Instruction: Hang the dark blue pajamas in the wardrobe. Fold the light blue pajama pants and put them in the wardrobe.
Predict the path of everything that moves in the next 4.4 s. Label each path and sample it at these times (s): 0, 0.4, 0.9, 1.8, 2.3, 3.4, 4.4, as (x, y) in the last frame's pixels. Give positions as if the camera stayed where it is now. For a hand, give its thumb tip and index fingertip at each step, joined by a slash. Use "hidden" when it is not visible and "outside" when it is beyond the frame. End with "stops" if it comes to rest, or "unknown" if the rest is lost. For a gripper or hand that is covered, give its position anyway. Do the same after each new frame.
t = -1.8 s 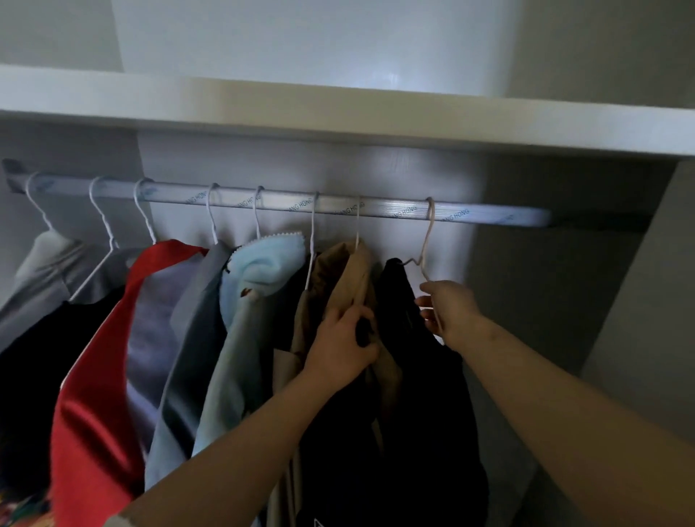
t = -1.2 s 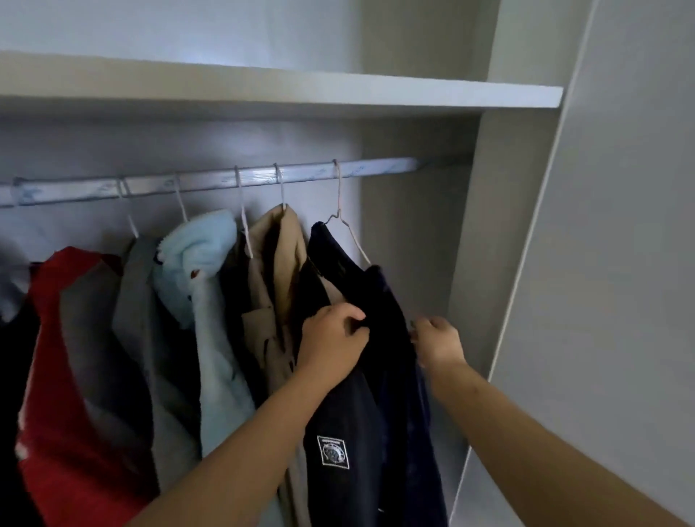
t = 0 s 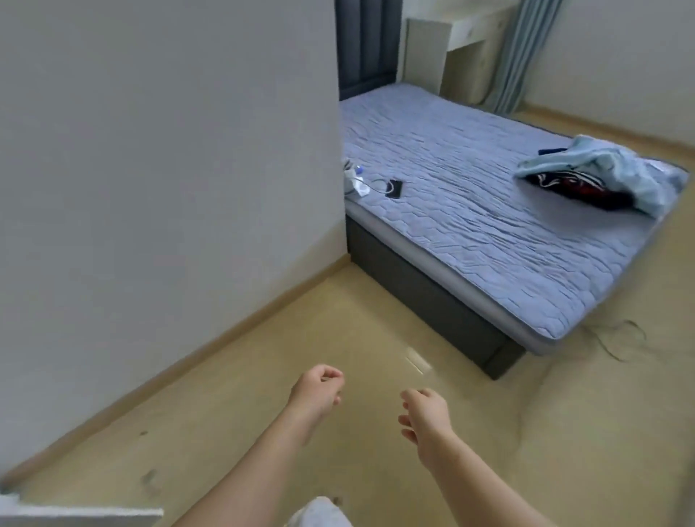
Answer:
light blue pajama pants: (597, 165) (597, 165) (597, 165) (597, 165) (597, 165) (597, 165) (629, 146)
left hand: (336, 383)/(343, 380) (484, 319)/(493, 319) (634, 260)/(639, 262) outside (672, 135)/(680, 134) (630, 160)/(621, 164) (628, 132)/(633, 131)
right hand: (404, 396)/(401, 398) (529, 361)/(529, 358) (672, 297)/(679, 293) outside outside (641, 162)/(639, 169) (660, 117)/(655, 117)

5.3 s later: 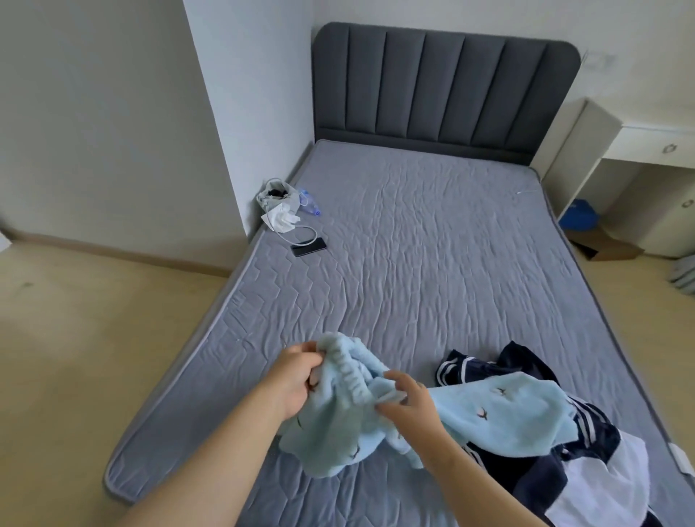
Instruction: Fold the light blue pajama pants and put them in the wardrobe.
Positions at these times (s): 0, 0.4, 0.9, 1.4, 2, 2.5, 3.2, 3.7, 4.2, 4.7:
light blue pajama pants: (375, 413) (357, 406) (363, 412) (356, 393) (357, 412) (376, 421) (363, 390) (357, 187) (340, 31) (327, 221)
left hand: (320, 358)/(334, 351) (312, 346)/(316, 319) (322, 350)/(331, 345) (275, 311)/(287, 282) (332, 369)/(326, 321) (370, 397)/(377, 337) (325, 305)/(336, 304) outside outside (250, 78)/(201, 79)
right hand: (380, 403)/(379, 375) (353, 386)/(356, 394) (349, 378)/(357, 382) (317, 417)/(340, 386) (357, 362)/(364, 349) (372, 345)/(383, 338) (367, 357)/(376, 352) outside outside (415, 131)/(417, 129)

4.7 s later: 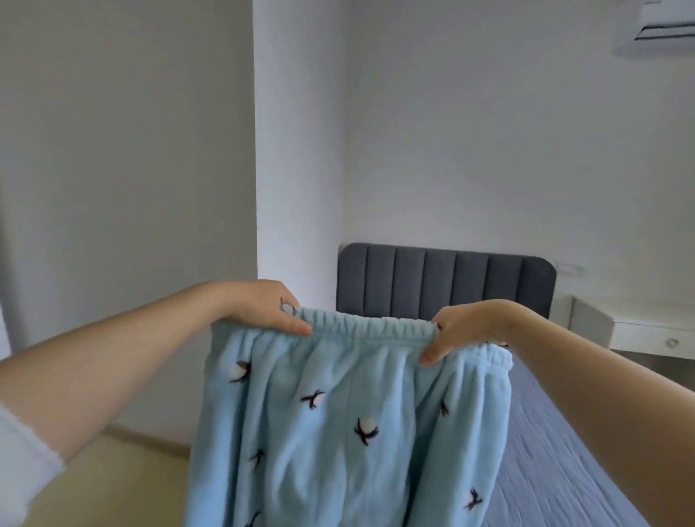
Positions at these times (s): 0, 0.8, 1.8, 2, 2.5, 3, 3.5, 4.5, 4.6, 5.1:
light blue pajama pants: (353, 429) (345, 491) (334, 483) (341, 470) (339, 456) (319, 458) (315, 406) (346, 408) (348, 412) (329, 413)
left hand: (313, 336)/(282, 334) (302, 377)/(300, 378) (280, 379)/(267, 410) (305, 354)/(294, 386) (368, 329)/(361, 336) (343, 379)/(348, 319) (298, 287)/(317, 260) (317, 291)/(343, 285) (315, 278)/(332, 282) (283, 279)/(288, 284)
right hand: (420, 369)/(421, 362) (416, 378)/(407, 376) (399, 372)/(399, 393) (383, 352)/(384, 371) (377, 321)/(367, 335) (346, 354)/(330, 350) (350, 322)/(362, 307) (390, 300)/(388, 277) (376, 312)/(373, 289) (379, 312)/(376, 283)

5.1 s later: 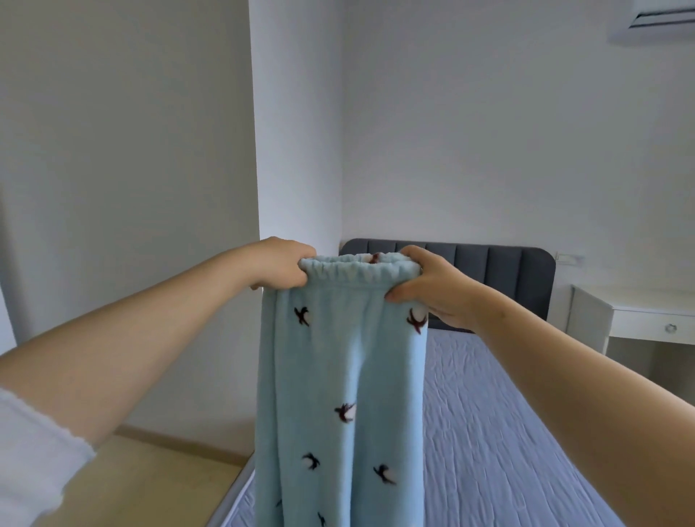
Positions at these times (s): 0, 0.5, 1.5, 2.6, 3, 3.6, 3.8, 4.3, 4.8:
light blue pajama pants: (342, 397) (346, 402) (387, 341) (393, 370) (406, 244) (405, 459) outside outside (388, 522)
left hand: (294, 273)/(299, 277) (292, 285)/(294, 276) (358, 221)/(345, 211) (351, 275)/(363, 274) (350, 162)/(362, 152) (348, 404)/(356, 402) (344, 491)/(350, 487) (341, 523)/(349, 519) outside/(380, 498)
right hand: (386, 301)/(383, 273) (390, 307)/(396, 293) (445, 188)/(455, 198) (444, 283)/(444, 286) (465, 169)/(479, 164) (450, 426)/(463, 422) (450, 524)/(464, 515) outside outside/(428, 505)

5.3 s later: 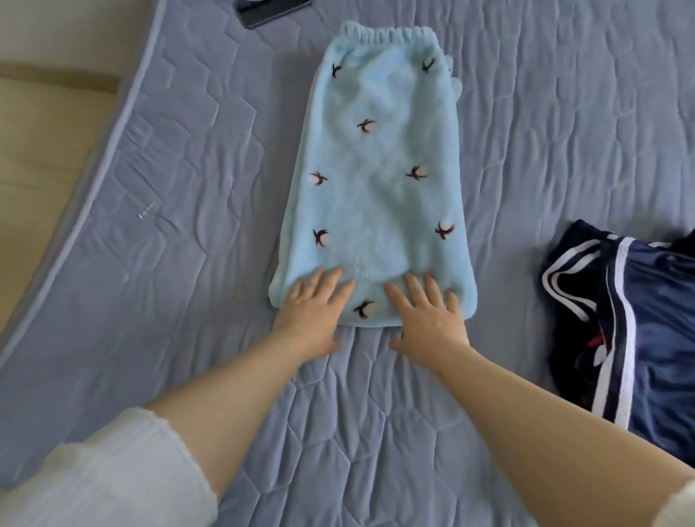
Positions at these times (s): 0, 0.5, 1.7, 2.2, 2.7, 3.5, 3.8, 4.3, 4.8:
light blue pajama pants: (375, 185) (375, 210) outside (380, 480) (393, 386) (382, 362) (388, 373) (383, 390) (342, 471)
left hand: (339, 337)/(349, 271) (307, 333)/(319, 323) outside (318, 424)/(321, 399) (371, 378)/(374, 321) (375, 349)/(367, 298) (345, 369)/(315, 319) (331, 390)/(313, 333) (261, 461)/(251, 393)
right hand: (390, 328)/(388, 273) (424, 320)/(408, 313) outside (474, 436)/(454, 406) (426, 374)/(436, 328) (396, 344)/(413, 308) (424, 386)/(464, 353) (443, 403)/(450, 390) (428, 483)/(418, 447)

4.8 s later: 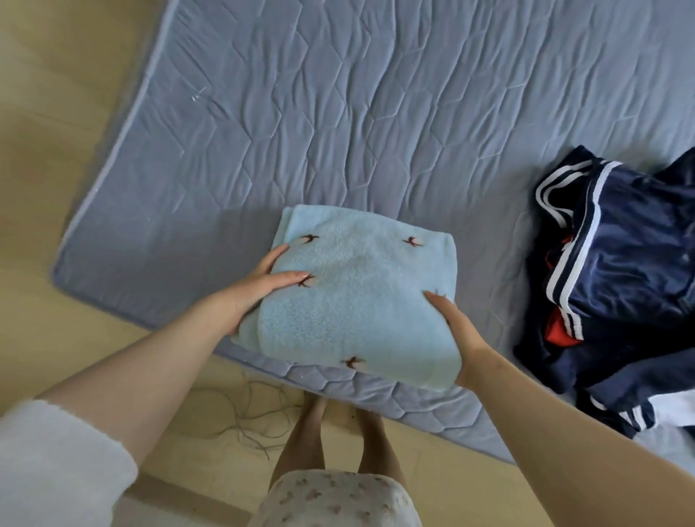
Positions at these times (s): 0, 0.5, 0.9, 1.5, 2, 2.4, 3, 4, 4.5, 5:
light blue pajama pants: (358, 296) (191, 248) outside hidden hidden hidden hidden hidden hidden hidden
left hand: (306, 271)/(292, 243) (51, 252)/(53, 216) outside unknown
right hand: (422, 297)/(415, 294) (261, 172)/(291, 171) unknown

